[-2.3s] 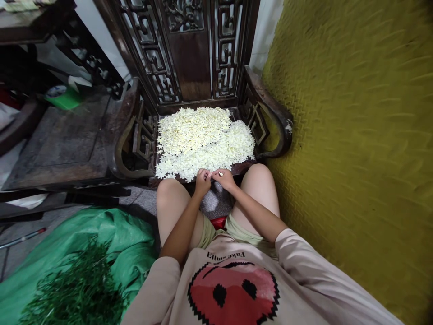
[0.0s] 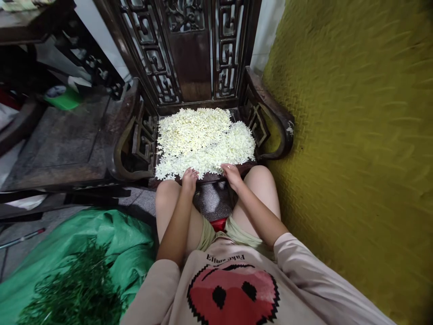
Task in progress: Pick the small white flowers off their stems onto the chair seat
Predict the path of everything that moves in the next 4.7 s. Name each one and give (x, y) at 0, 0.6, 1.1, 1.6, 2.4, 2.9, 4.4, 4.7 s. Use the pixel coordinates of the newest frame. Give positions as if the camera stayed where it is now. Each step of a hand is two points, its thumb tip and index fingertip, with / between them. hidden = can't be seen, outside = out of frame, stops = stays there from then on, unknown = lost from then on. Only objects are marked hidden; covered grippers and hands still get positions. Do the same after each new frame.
left hand: (190, 166)/(191, 169) (211, 174)/(210, 172) (211, 174)/(211, 173) (212, 173)/(211, 173) (184, 166)/(184, 166) (212, 173)/(211, 172) stops
right hand: (222, 163)/(222, 165) (214, 172)/(214, 174) (214, 173)/(213, 174) (213, 173)/(213, 174) (219, 167)/(219, 168) (214, 173)/(214, 175) stops

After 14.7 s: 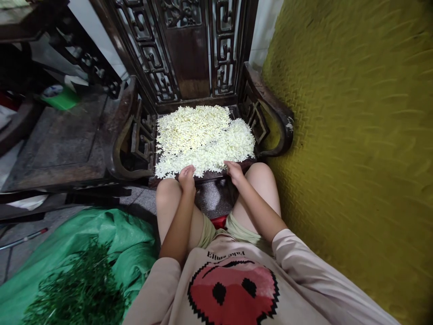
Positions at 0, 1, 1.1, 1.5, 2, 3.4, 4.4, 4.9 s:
left hand: (191, 165)/(191, 166) (211, 172)/(211, 171) (210, 172)/(211, 171) (210, 172)/(210, 170) (210, 172)/(210, 170) (208, 169)/(207, 172) (209, 169)/(208, 172) (211, 172)/(211, 171)
right hand: (224, 161)/(224, 164) (212, 170)/(210, 171) (212, 170)/(210, 171) (212, 171)/(210, 171) (212, 171)/(210, 171) (210, 173)/(208, 173) (212, 172)/(210, 173) (214, 170)/(213, 172)

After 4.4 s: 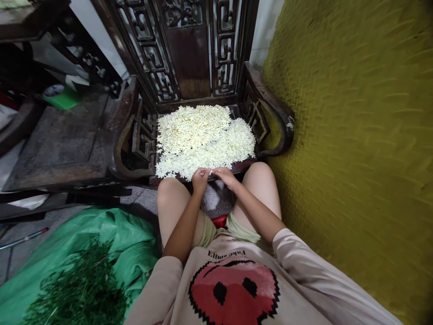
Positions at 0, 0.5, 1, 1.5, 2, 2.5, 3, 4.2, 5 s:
left hand: (210, 169)/(209, 171) (212, 172)/(212, 171) (212, 171)/(212, 170) (212, 171)/(211, 171) (212, 171)/(211, 172) (210, 170)/(210, 170) (209, 169)/(209, 170) (192, 163)/(192, 162) (213, 170)/(212, 169)

